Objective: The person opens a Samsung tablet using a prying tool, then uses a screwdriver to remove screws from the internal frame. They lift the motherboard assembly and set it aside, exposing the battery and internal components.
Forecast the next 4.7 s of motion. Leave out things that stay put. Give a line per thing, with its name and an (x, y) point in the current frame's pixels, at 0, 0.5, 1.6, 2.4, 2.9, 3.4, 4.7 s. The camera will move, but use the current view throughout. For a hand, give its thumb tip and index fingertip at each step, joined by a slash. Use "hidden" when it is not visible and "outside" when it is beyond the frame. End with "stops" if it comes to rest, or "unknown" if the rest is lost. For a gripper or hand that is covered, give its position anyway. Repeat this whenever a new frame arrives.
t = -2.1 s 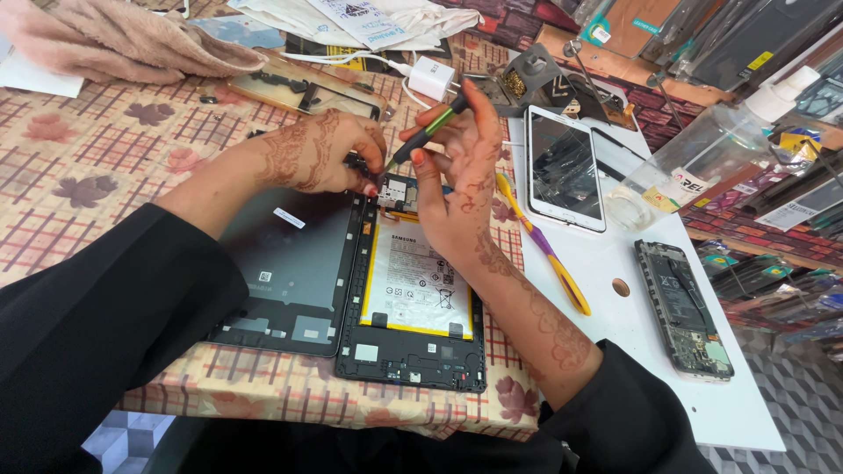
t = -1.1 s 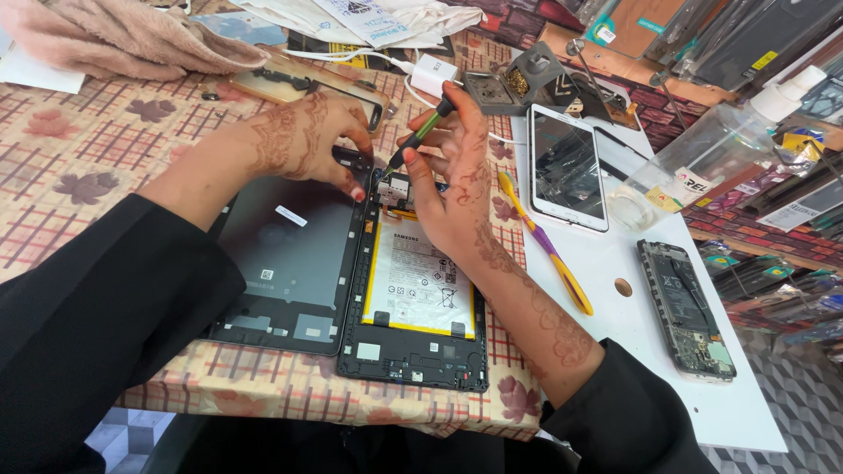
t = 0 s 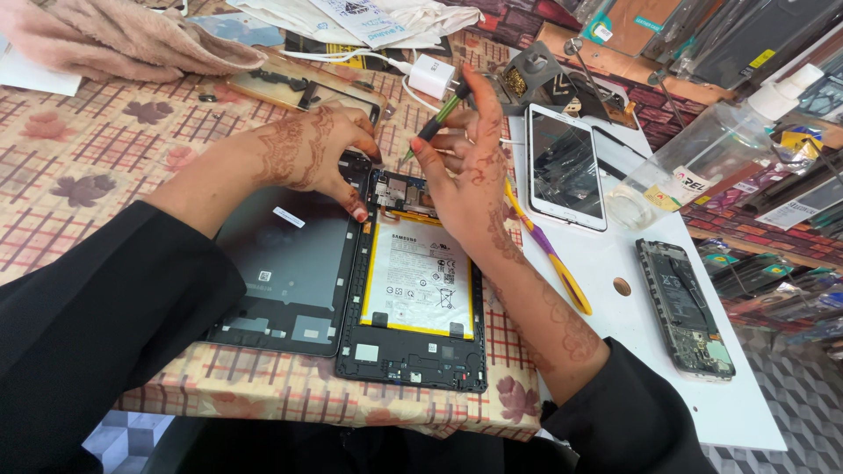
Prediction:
left hand: (356, 222)/(371, 161) (357, 223)/(375, 166) (359, 222)/(374, 167) (360, 220)/(375, 167) (337, 167)/(342, 132) (341, 166)/(338, 135) (367, 166)/(378, 151)
right hand: (414, 145)/(472, 68) (428, 149)/(475, 70) (423, 146)/(472, 71) (428, 142)/(457, 80) (429, 141)/(476, 71) (439, 144)/(474, 68) (432, 143)/(473, 67)

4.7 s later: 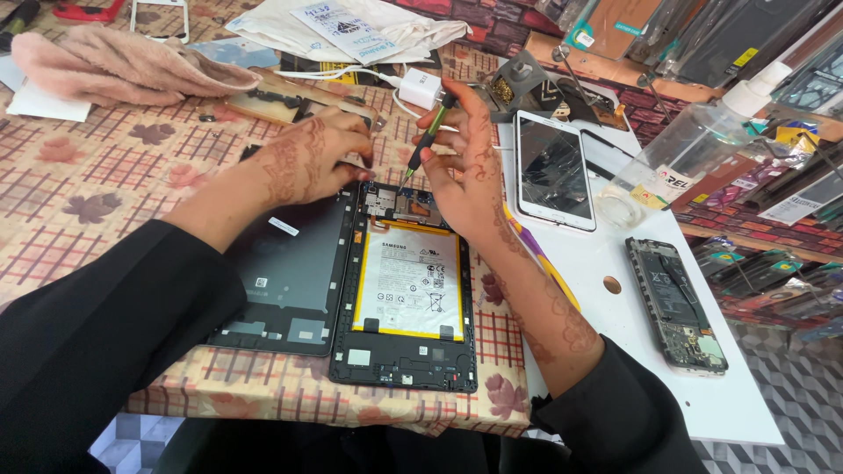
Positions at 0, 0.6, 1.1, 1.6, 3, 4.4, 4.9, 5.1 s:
small black plastic bracket: hidden (379, 185) (377, 185) (375, 185) (370, 179) (353, 171) stops
left hand: (357, 177)/(367, 162) (386, 208)/(387, 185) (384, 207)/(388, 186) (387, 203)/(390, 177) (376, 192)/(381, 181) (367, 189)/(357, 169) (372, 202)/(359, 172) (371, 200)/(360, 173)
right hand: (415, 152)/(450, 79) (433, 156)/(461, 82) (430, 158)/(451, 85) (431, 155)/(467, 82) (421, 156)/(451, 88) (413, 151)/(445, 88) (419, 156)/(452, 90) (409, 164)/(454, 97)

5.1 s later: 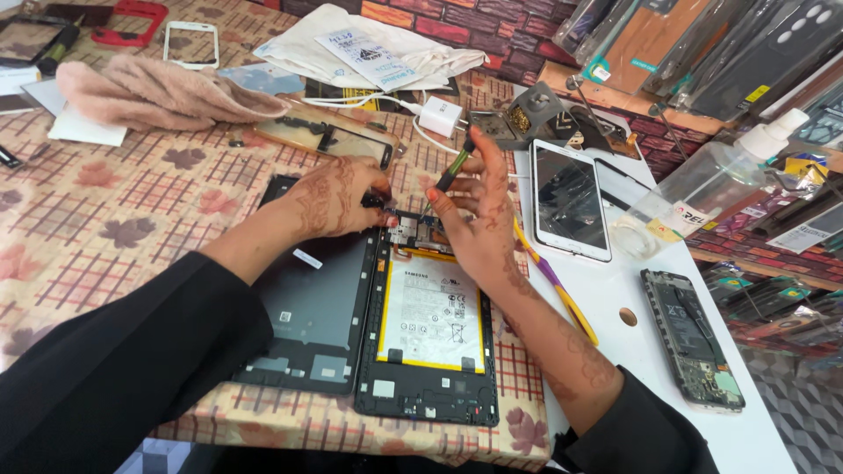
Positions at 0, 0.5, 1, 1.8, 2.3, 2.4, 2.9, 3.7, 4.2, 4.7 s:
green and black screwdriver: (448, 176) (460, 190) (443, 187) (451, 179) (441, 182) (440, 182) (435, 174) (438, 171) (436, 172) (433, 177)
left hand: (392, 227)/(381, 200) (392, 219)/(391, 199) (388, 225)/(386, 205) (387, 230)/(385, 210) (386, 228)/(384, 210) (386, 229)/(384, 210) (385, 228)/(394, 215) stops
right hand: (430, 195)/(476, 133) (446, 205)/(483, 167) (441, 193)/(470, 156) (449, 183)/(487, 140) (432, 186)/(481, 139) (439, 189)/(474, 138) (429, 185)/(464, 123) (430, 202)/(465, 117) (430, 203)/(463, 116) (416, 200)/(454, 125)

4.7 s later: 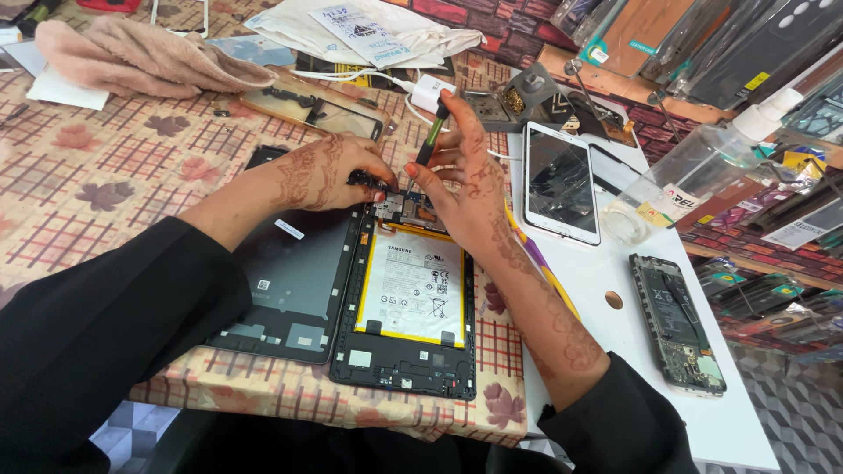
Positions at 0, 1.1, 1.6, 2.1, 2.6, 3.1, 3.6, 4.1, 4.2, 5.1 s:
green and black screwdriver: (427, 149) (433, 145) (437, 142) (447, 135) (460, 156) (502, 190) (507, 183) (492, 200) (492, 201) (498, 192)
small silver metal shield plate: (389, 207) (389, 207) (389, 207) (389, 207) (389, 207) (389, 207) (389, 207) (389, 207) (396, 204) (387, 173)
small black plastic bracket: (367, 179) (373, 182) (378, 182) (365, 176) (350, 170) (380, 202) (377, 198) (380, 200) (378, 199) hidden
left hand: (380, 203)/(391, 191) (388, 204)/(392, 183) (390, 202)/(395, 184) (361, 173)/(361, 160) (363, 199)/(371, 175) (406, 233)/(408, 190) (388, 221)/(399, 197) (390, 223)/(398, 199) (395, 223)/(402, 194) (377, 153)/(395, 139)
right hand: (409, 173)/(450, 95) (420, 164)/(467, 91) (426, 159)/(472, 89) (437, 154)/(489, 82) (447, 181)/(491, 97) (487, 217)/(530, 137) (489, 199)/(551, 146) (484, 203)/(534, 177) (484, 203)/(533, 180) (492, 194)/(549, 173)

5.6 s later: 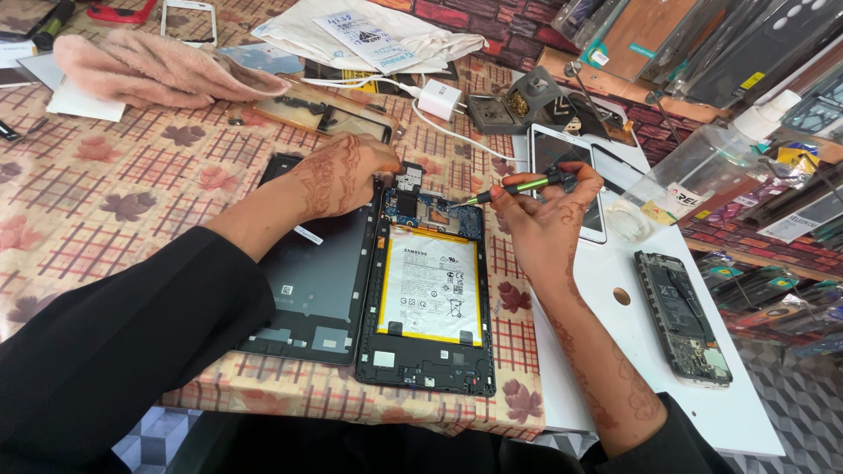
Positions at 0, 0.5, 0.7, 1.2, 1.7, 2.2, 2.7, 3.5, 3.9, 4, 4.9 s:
green and black screwdriver: (508, 190) (511, 190) (511, 190) (511, 189) (523, 184) (503, 198) (503, 205) (499, 209) stops
left hand: (365, 181)/(395, 172) (391, 219)/(387, 189) (389, 211)/(391, 188) (392, 209)/(392, 178) stops
right hand: (502, 194)/(556, 169) (500, 194)/(556, 166) (500, 195)/(557, 165) (500, 195)/(558, 164) (523, 182)/(577, 152) (500, 198)/(546, 169) (503, 207)/(544, 177) (501, 212)/(535, 184) (503, 211)/(535, 185) (502, 209)/(531, 184) (499, 209)/(540, 184)

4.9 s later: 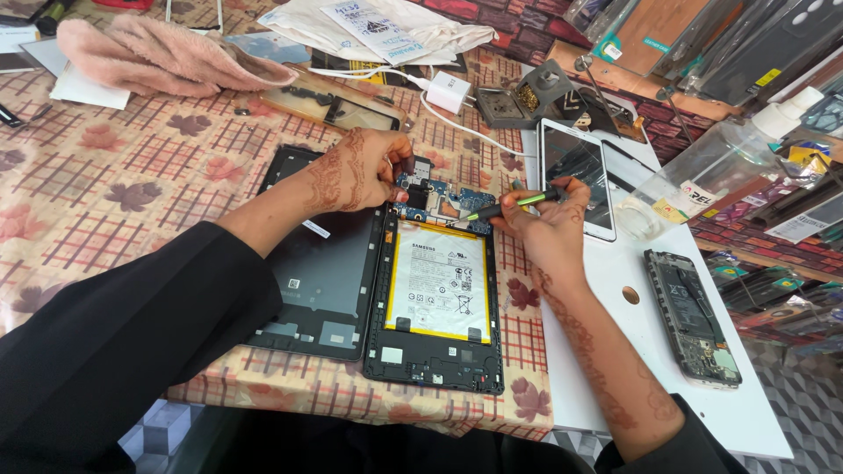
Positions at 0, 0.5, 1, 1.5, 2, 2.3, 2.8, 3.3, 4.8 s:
green and black screwdriver: (508, 207) (510, 216) (482, 223) (513, 192) (532, 154) (519, 157) (530, 201) (505, 207) (477, 239)
opened Samsung tablet with battery: (436, 286) (436, 286) (436, 286) (436, 286) (436, 286) (436, 286) (436, 286) (437, 284) (435, 240)
blue motherboard: (444, 205) (448, 206) (451, 200) (451, 194) (449, 163) (449, 151) (464, 163) stops
left hand: (404, 199)/(402, 172) (404, 202)/(403, 173) (403, 200)/(400, 171) (410, 190)/(412, 168) (402, 163)/(412, 138) (409, 184)/(427, 110) (407, 263)/(440, 186) (419, 226)/(408, 211) (368, 261)/(405, 156)
right hand: (509, 205)/(550, 180) (499, 215)/(526, 212) (471, 234)/(494, 226) (494, 200)/(518, 192) (524, 177)/(540, 173) (531, 178)/(537, 174) (569, 163)/(546, 179) (517, 191)/(520, 195) (464, 251)/(497, 179)

